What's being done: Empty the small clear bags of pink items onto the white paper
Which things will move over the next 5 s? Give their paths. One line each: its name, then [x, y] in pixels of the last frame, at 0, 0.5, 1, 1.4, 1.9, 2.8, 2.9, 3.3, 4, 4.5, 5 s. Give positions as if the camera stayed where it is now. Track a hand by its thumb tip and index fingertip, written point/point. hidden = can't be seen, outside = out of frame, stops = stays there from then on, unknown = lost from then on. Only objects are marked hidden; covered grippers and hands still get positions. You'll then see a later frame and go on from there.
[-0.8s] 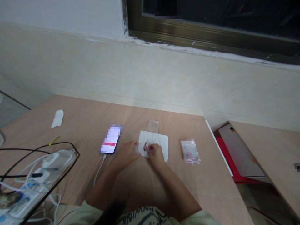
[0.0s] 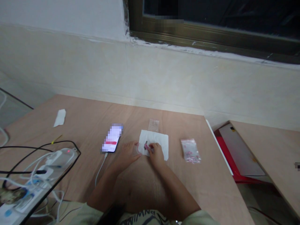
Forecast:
small clear zip bag: [136, 149] [137, 149] [137, 150] [140, 149] [138, 148] [142, 154] [144, 151] [144, 148] [134, 151] [138, 148] [139, 150]
left hand: [139, 154]/[138, 144] [140, 152]/[139, 143] [138, 154]/[138, 145] [140, 154]/[139, 144] [140, 151]/[139, 142] [139, 145]/[140, 145] [139, 144]/[140, 146] [139, 141]/[140, 142] [133, 146]/[134, 151] [134, 142]/[135, 146] [135, 144]/[137, 148]
right hand: [150, 149]/[149, 147] [149, 147]/[147, 148] [149, 148]/[148, 147] [147, 147]/[146, 146] [148, 149]/[145, 148] [150, 146]/[150, 146] [150, 145]/[151, 144] [148, 141]/[149, 144] [150, 143]/[146, 141] [149, 142]/[147, 142] [150, 140]/[148, 140]

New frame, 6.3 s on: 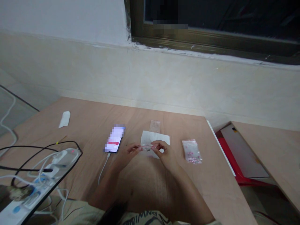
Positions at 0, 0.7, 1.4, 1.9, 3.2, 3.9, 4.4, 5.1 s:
small clear zip bag: [146, 151] [147, 158] [146, 150] [146, 154] [191, 150] stops
small clear zip bag: [155, 126] [155, 126] [155, 126] [155, 126] [155, 126] [156, 123] [149, 149] [140, 158]
left hand: [141, 149]/[143, 149] [145, 152]/[149, 152] [144, 146]/[146, 147] [143, 152]/[144, 154] unknown
right hand: [152, 147]/[152, 145] [147, 156]/[148, 156] [149, 150]/[149, 151] [150, 153]/[150, 155] [194, 145]/[201, 144] [161, 129]/[157, 129] [157, 152]/[157, 154] [141, 162]/[144, 169]

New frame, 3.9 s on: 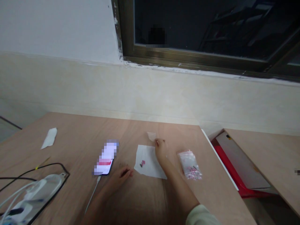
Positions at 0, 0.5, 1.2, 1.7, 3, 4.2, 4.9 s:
small clear zip bag: [152, 136] [145, 169] [134, 184] [134, 178] [129, 175] [135, 169] [134, 171]
left hand: [131, 171]/[131, 176] [137, 174]/[137, 175] [135, 189]/[132, 197] [130, 183]/[125, 189] [135, 181]/[134, 164] [136, 173]/[135, 162] [135, 176]/[134, 163]
right hand: [157, 142]/[153, 142] [154, 171]/[154, 173] [136, 187]/[140, 196] [133, 183]/[136, 191] [146, 165]/[146, 163] [147, 162]/[144, 160] [143, 160]/[144, 161]

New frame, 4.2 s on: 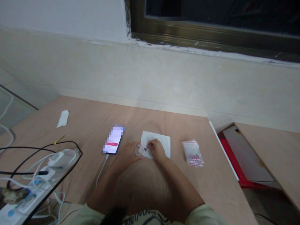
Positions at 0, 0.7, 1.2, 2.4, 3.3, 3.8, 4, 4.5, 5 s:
small clear zip bag: [139, 151] [139, 152] [139, 151] [139, 153] [138, 153] [143, 151] [147, 152] [146, 157] [150, 159]
bunch of small pink items: [147, 148] [147, 147] [147, 148] [147, 148] [147, 150] [145, 154] [143, 157] [145, 165] [151, 161]
left hand: [141, 155]/[140, 145] [139, 157]/[139, 146] [141, 155]/[140, 145] [139, 158]/[139, 147] [139, 157]/[138, 146] [143, 153]/[142, 144] [142, 148]/[143, 150] [142, 153]/[143, 156] [148, 157]/[149, 162]
right hand: [150, 146]/[148, 145] [147, 145]/[148, 145] [149, 147]/[146, 145] [148, 148]/[146, 147] [148, 148]/[145, 149] [149, 151]/[147, 152] [154, 149]/[154, 147] [153, 154]/[153, 157] [152, 157]/[152, 159]

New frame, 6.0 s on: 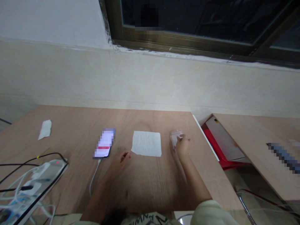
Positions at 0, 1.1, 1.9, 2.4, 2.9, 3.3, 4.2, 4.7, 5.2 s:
small clear zip bag: [176, 137] [177, 141] [177, 141] [176, 140] [170, 139] [145, 154] [138, 155] [138, 148] [138, 147]
bunch of small pink items: hidden hidden hidden hidden hidden [149, 159] [149, 153] [149, 151] [139, 146]
left hand: [130, 154]/[132, 156] [129, 160]/[130, 162] [129, 159]/[130, 161] [129, 160]/[130, 161] [130, 158]/[131, 158] [138, 153]/[141, 154] [133, 155]/[134, 156] [131, 148]/[131, 153] [131, 148]/[130, 150]
right hand: [178, 136]/[179, 137] [159, 154]/[159, 159] [159, 155]/[159, 160] [171, 145]/[174, 144] [175, 142]/[173, 142] [153, 150]/[150, 153] [140, 155]/[138, 156] [148, 143]/[148, 144] [147, 146]/[147, 149]

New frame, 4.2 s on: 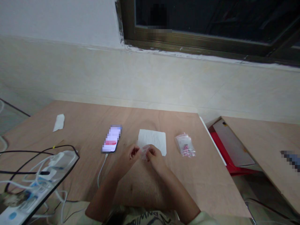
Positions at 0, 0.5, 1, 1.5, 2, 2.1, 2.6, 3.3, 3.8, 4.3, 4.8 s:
small clear zip bag: [144, 152] [144, 145] [143, 144] [144, 144] [145, 142] [144, 141] [143, 140] [144, 140] [141, 140] [150, 151] [150, 152]
bunch of small pink items: [154, 151] [154, 149] [144, 143] [146, 144] [148, 143] [147, 143] [148, 144] [152, 140] stops
left hand: [140, 151]/[140, 153] [137, 145]/[136, 150] [137, 144]/[136, 147] [137, 142]/[135, 147] [143, 139]/[141, 145] [146, 142]/[144, 146] [147, 141]/[146, 147] [148, 141]/[146, 147] [146, 144]/[145, 145] [146, 148]/[147, 149] [144, 147]/[144, 149]
right hand: [146, 152]/[144, 152] [154, 141]/[153, 142] [152, 144]/[152, 147] [152, 145]/[152, 146] [152, 144]/[152, 146] [151, 144]/[152, 146] [151, 142]/[152, 146] [150, 142]/[152, 146] [151, 141]/[151, 142] [154, 145]/[154, 142] [155, 144]/[155, 147]

